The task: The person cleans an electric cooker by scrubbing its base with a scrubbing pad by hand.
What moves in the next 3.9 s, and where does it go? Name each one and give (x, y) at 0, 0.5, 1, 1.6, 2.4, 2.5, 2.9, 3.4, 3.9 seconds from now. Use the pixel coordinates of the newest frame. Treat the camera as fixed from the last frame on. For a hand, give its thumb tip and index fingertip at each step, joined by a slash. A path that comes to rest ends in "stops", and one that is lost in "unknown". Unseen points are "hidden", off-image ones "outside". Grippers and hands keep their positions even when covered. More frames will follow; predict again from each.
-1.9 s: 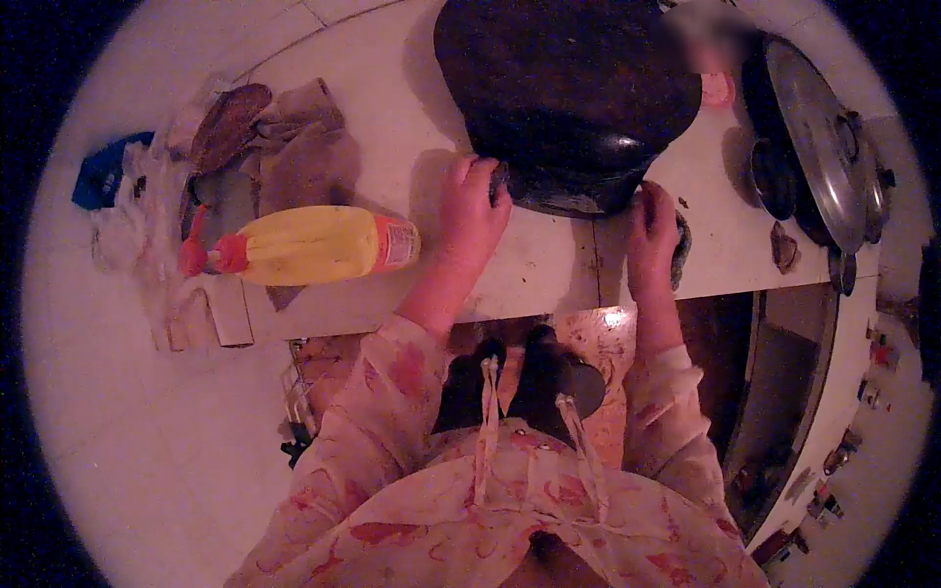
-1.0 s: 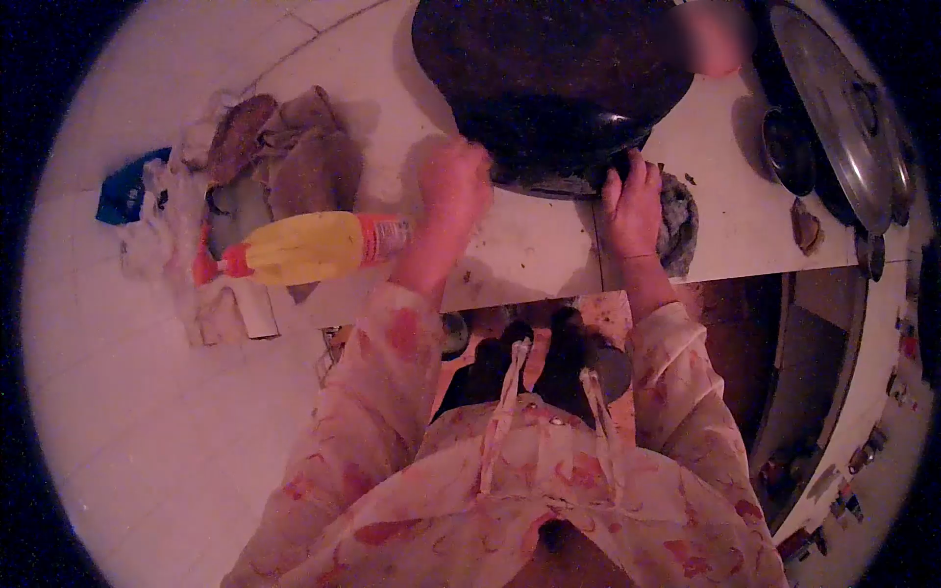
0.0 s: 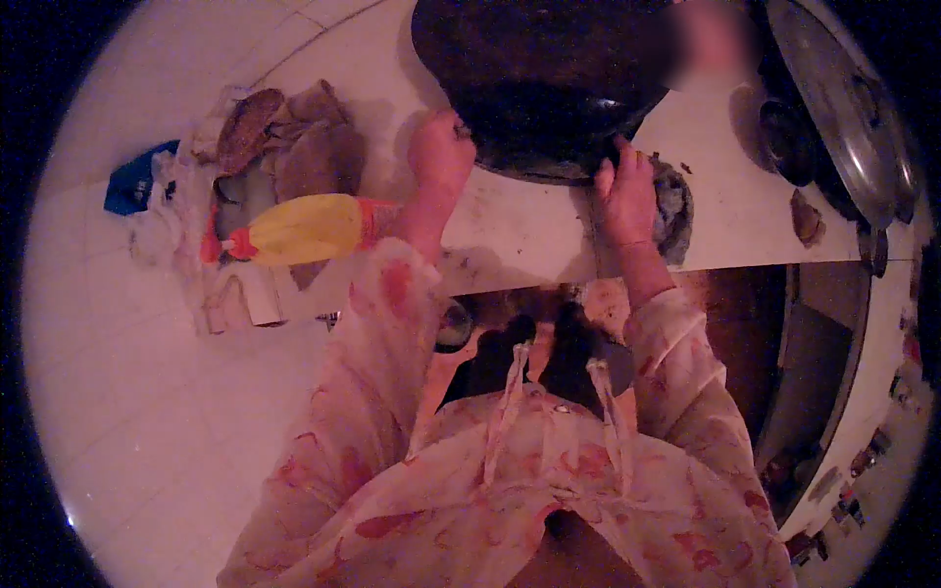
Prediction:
dark steel wool scrubbing pad: (462, 132) (474, 165) (472, 139) (482, 161) (473, 137) (482, 155) (479, 163) (466, 139) (481, 151)
left hand: (463, 134)/(460, 126) (477, 163)/(476, 155) (471, 148)/(473, 138) (482, 166)/(484, 160) (471, 150)/(473, 140) (475, 159)/(479, 149) (476, 164)/(478, 157) (465, 145)/(467, 139) (478, 156)/(480, 151)
right hand: (607, 165)/(622, 142) (576, 143)/(573, 117) (552, 93)/(580, 97) stops

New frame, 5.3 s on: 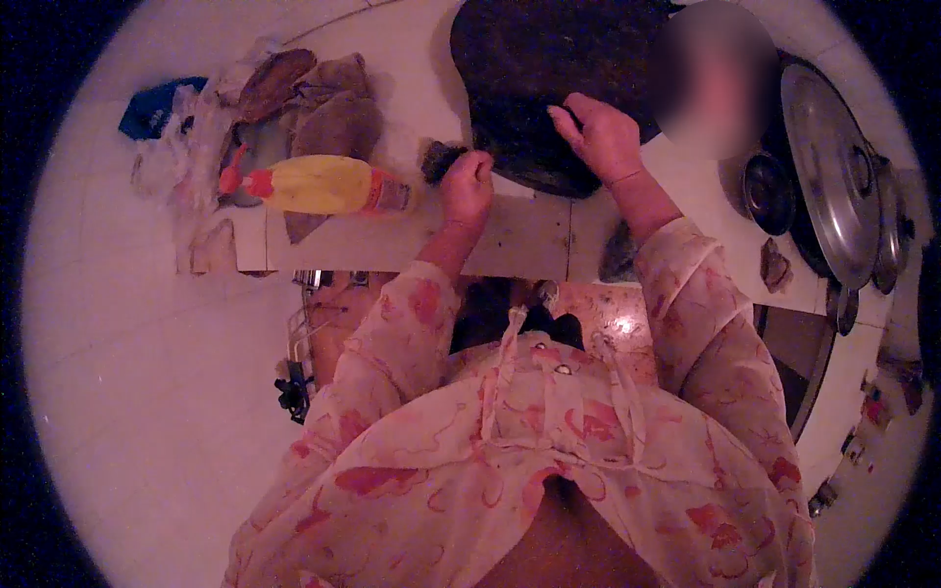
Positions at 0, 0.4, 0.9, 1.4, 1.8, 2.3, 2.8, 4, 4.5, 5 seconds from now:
dark steel wool scrubbing pad: (440, 160) (440, 160) (425, 151) (467, 130) (473, 126) (494, 138) (485, 129) (477, 123) (485, 115) (501, 138)
left hand: (489, 162)/(488, 153) (492, 159)/(495, 142) (455, 156)/(443, 128) (473, 136)/(464, 122) (482, 126)/(477, 118) (496, 147)/(498, 138) (488, 138)/(487, 129) (486, 131)/(485, 125) (491, 128)/(489, 121) (500, 144)/(498, 136)

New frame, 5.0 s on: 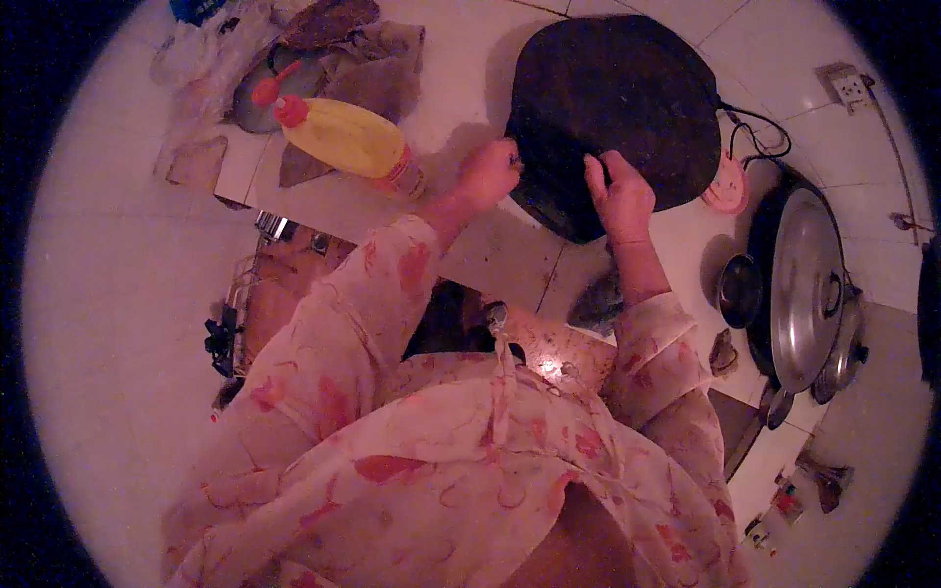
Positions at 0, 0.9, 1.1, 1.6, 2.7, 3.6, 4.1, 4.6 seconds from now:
dark steel wool scrubbing pad: (515, 162) (503, 130) (507, 156) (498, 144) (507, 164) (502, 161) (500, 154) (505, 162)
left hand: (512, 168)/(512, 158) (504, 138)/(504, 134) (507, 161)/(507, 157) (507, 148)/(500, 144) (508, 170)/(501, 165) (502, 165)/(500, 161) (501, 156)/(495, 154) (508, 171)/(501, 167)

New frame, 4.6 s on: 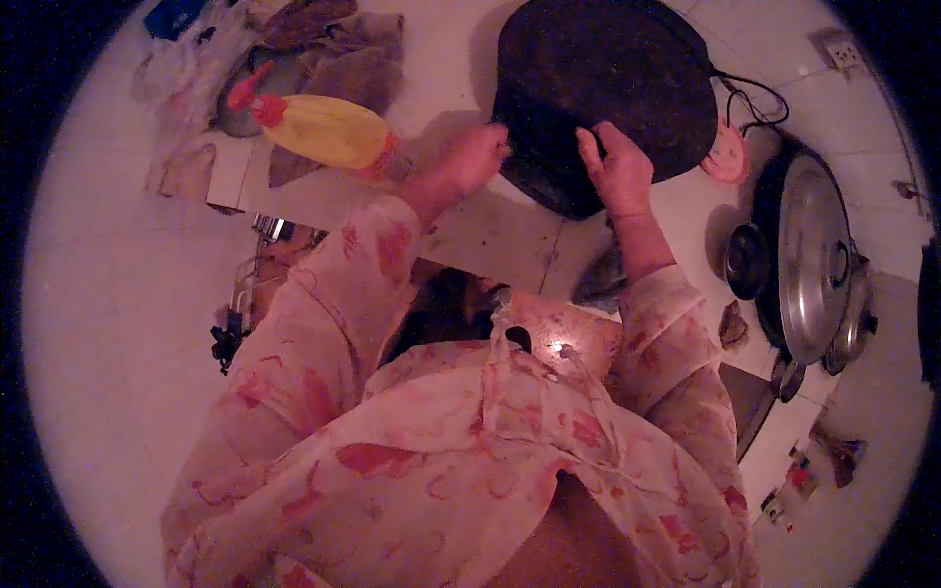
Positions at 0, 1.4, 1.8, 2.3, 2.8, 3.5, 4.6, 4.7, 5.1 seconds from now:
dark steel wool scrubbing pad: (501, 143) (442, 161) (442, 161) (442, 161) (442, 161) (445, 150) (465, 107) (475, 101) (488, 109)
left hand: (506, 152)/(498, 148) (494, 169)/(501, 158) (493, 166)/(499, 152) (492, 159)/(496, 152) (496, 165)/(502, 154) (488, 151)/(495, 125) (473, 117)/(468, 97) (481, 106)/(481, 97) (493, 116)/(494, 107)

